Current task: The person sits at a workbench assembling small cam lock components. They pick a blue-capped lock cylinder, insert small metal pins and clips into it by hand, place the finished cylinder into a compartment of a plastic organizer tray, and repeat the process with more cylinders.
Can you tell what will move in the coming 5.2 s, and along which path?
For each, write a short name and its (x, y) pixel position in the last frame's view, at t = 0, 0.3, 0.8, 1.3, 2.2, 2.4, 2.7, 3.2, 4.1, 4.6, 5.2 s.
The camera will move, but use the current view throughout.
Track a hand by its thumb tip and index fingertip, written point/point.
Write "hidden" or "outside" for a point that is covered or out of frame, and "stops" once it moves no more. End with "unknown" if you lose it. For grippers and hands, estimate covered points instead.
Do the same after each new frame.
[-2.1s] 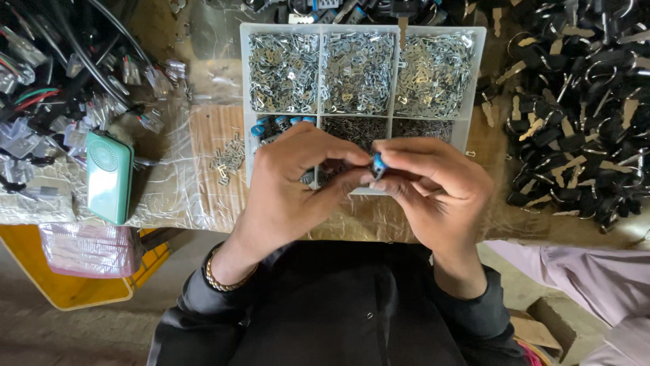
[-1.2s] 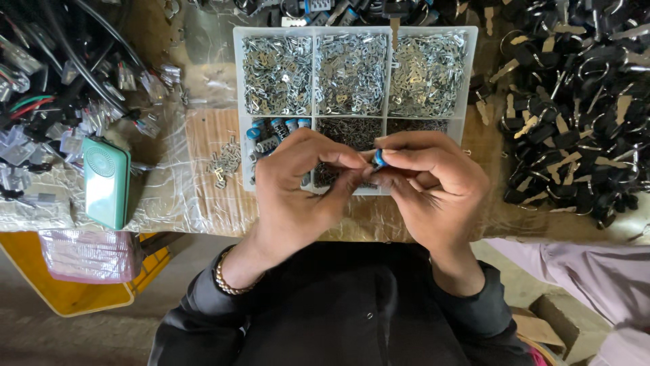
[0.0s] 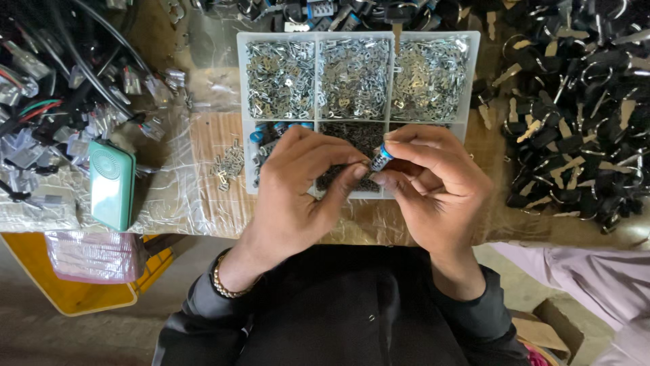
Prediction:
blue-capped lock cylinder: (381, 159) (377, 167) (388, 174) (394, 175) (400, 159) (397, 161) (392, 164) (402, 162) (404, 157) (400, 165) (407, 159)
left hand: (359, 171)/(356, 160) (362, 165)/(360, 159) (378, 171)/(374, 167) (384, 174)/(374, 165) (365, 160)/(356, 154) (366, 171)/(368, 158) (354, 162)/(356, 148) (376, 168)/(379, 157) (368, 159)/(376, 145) (377, 176)/(384, 163) (371, 162)/(369, 154)
right hand: (375, 171)/(392, 142) (374, 178)/(389, 154) (385, 182)/(397, 164) (387, 183)/(402, 164) (390, 174)/(409, 146) (390, 174)/(409, 144) (384, 179)/(403, 152) (396, 174)/(416, 147) (398, 171)/(417, 144) (395, 176)/(411, 158) (400, 171)/(420, 142)

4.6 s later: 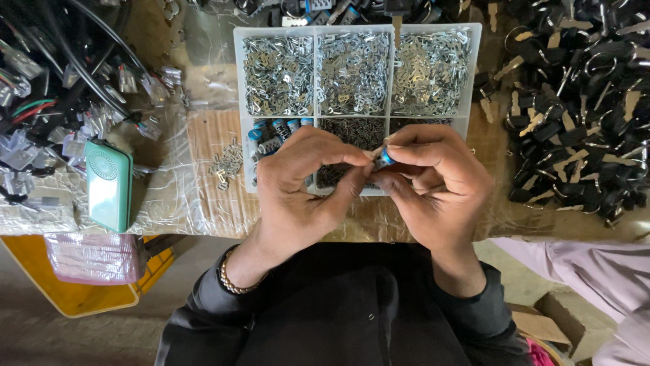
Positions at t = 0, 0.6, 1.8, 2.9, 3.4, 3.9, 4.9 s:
blue-capped lock cylinder: (383, 159) (389, 152) (377, 156) (434, 187) (464, 294) (455, 291) (521, 227)
left hand: (359, 170)/(364, 157) (353, 156)/(350, 148) (341, 161)/(341, 151) outside unknown
right hand: (379, 170)/(394, 151) (383, 164)/(400, 135) (372, 169)/(391, 140) (422, 202)/(450, 180) (455, 307)/(479, 290) (446, 302)/(470, 287) (514, 245)/(560, 230)

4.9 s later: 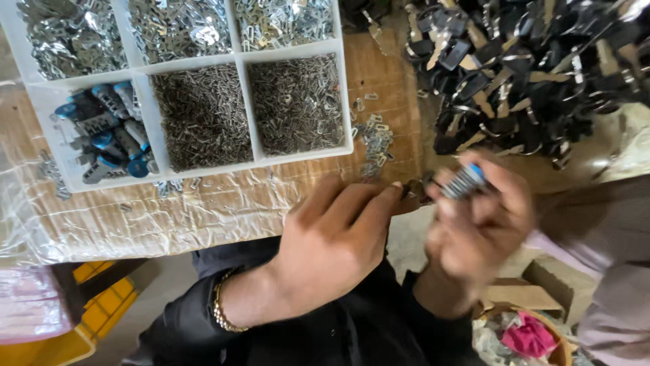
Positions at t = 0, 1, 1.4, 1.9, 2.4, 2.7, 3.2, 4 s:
blue-capped lock cylinder: (463, 182) (381, 268) (268, 270) (275, 291) (249, 256) (254, 260) (268, 252) (257, 254)
pair of black keys on a ring: (413, 191) (399, 179) stops
left hand: (376, 213)/(390, 190) (185, 244)/(187, 241) (129, 272)/(129, 271) (214, 233)/(182, 177) (152, 244)/(135, 228) (152, 229)/(141, 205) (198, 264)/(184, 256) (209, 261)/(192, 257)
right hand: (459, 206)/(507, 177) (382, 283)/(399, 242) (280, 284)/(269, 245) (272, 312)/(279, 269) (251, 279)/(249, 232) (256, 281)/(253, 241) (270, 272)/(272, 233) (258, 273)/(259, 238)

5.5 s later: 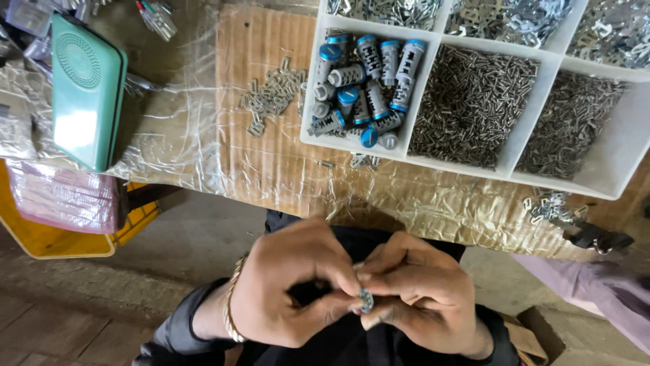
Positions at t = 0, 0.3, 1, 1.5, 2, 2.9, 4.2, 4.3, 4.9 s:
blue-capped lock cylinder: (365, 299) (399, 269) (467, 284) (405, 299) (403, 281) (434, 276) (443, 279) (451, 282) (419, 270)
small pile of flat metal lock wafers: (272, 95) (272, 95) (272, 95) (272, 95) (272, 83) (295, 146) (292, 155) stops
left hand: (358, 302)/(349, 283) (331, 229)/(318, 200) (419, 269)/(429, 268) (399, 294)/(410, 272) (270, 105)/(289, 63) (257, 134)/(283, 74) (364, 218)/(391, 174) (308, 186)/(332, 146) (307, 200)/(324, 154)
right hand: (372, 306)/(364, 278) (403, 285)/(406, 247) (464, 299)/(474, 268) (419, 299)/(420, 273) (397, 291)/(410, 265) (424, 288)/(441, 260) (438, 294)/(460, 267) (440, 291)/(462, 263) (409, 283)/(425, 255)

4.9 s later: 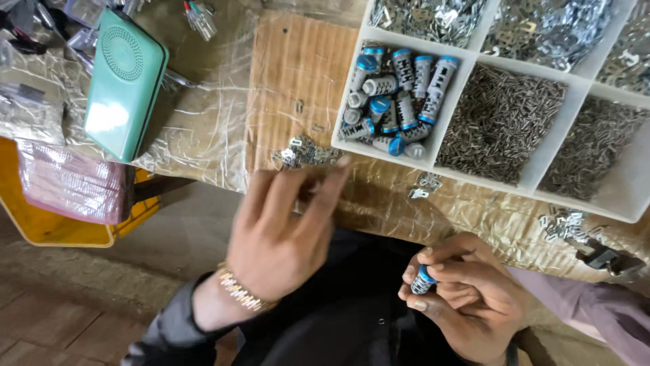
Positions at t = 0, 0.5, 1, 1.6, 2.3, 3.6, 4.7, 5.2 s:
blue-capped lock cylinder: (422, 280) (434, 303) (480, 307) (426, 296) (452, 301) (444, 322) (409, 288) (401, 292)
left hand: (317, 203)/(338, 159) (355, 238)/(366, 220) (419, 274)/(435, 274) (416, 314)/(442, 310) (368, 254)/(385, 235) (458, 326)/(477, 305) (394, 311)/(409, 304) (326, 223)/(337, 180)
right hand: (412, 292)/(429, 265) (431, 316)/(446, 287) (466, 323)/(490, 291) (429, 317)/(433, 285) (444, 314)/(459, 281) (451, 330)/(464, 309) (413, 306)/(418, 273) (402, 312)/(408, 270)

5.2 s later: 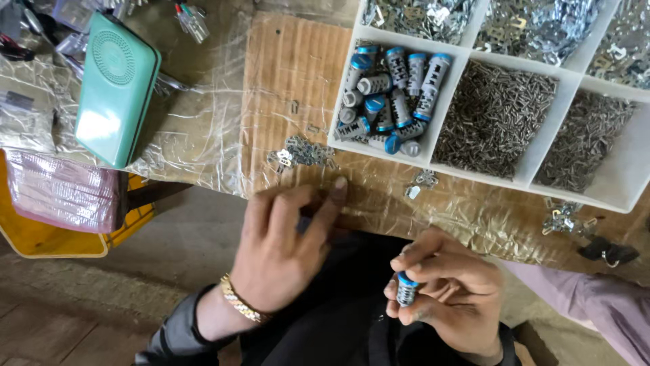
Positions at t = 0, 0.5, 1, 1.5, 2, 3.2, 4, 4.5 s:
blue-capped lock cylinder: (406, 289) (428, 291) (429, 276) (474, 297) (514, 325) (432, 222) (429, 223) (440, 248)
pair of black keys on a ring: (607, 251) (607, 251) (607, 251) (607, 251) (607, 251) (408, 269) (418, 267) hidden
left hand: (330, 223)/(340, 180) (326, 232)/(336, 219) (428, 295)/(437, 289) (488, 322)/(502, 318) (520, 328)/(545, 289) (410, 260)/(418, 248) (427, 248)/(442, 243) (401, 266)/(411, 252)
right hand: (408, 308)/(413, 267) (423, 304)/(436, 270) (427, 294)/(436, 265) (476, 318)/(486, 286) (509, 323)/(528, 313) (443, 237)/(447, 224) (439, 244)/(448, 224) (437, 243)/(455, 230)

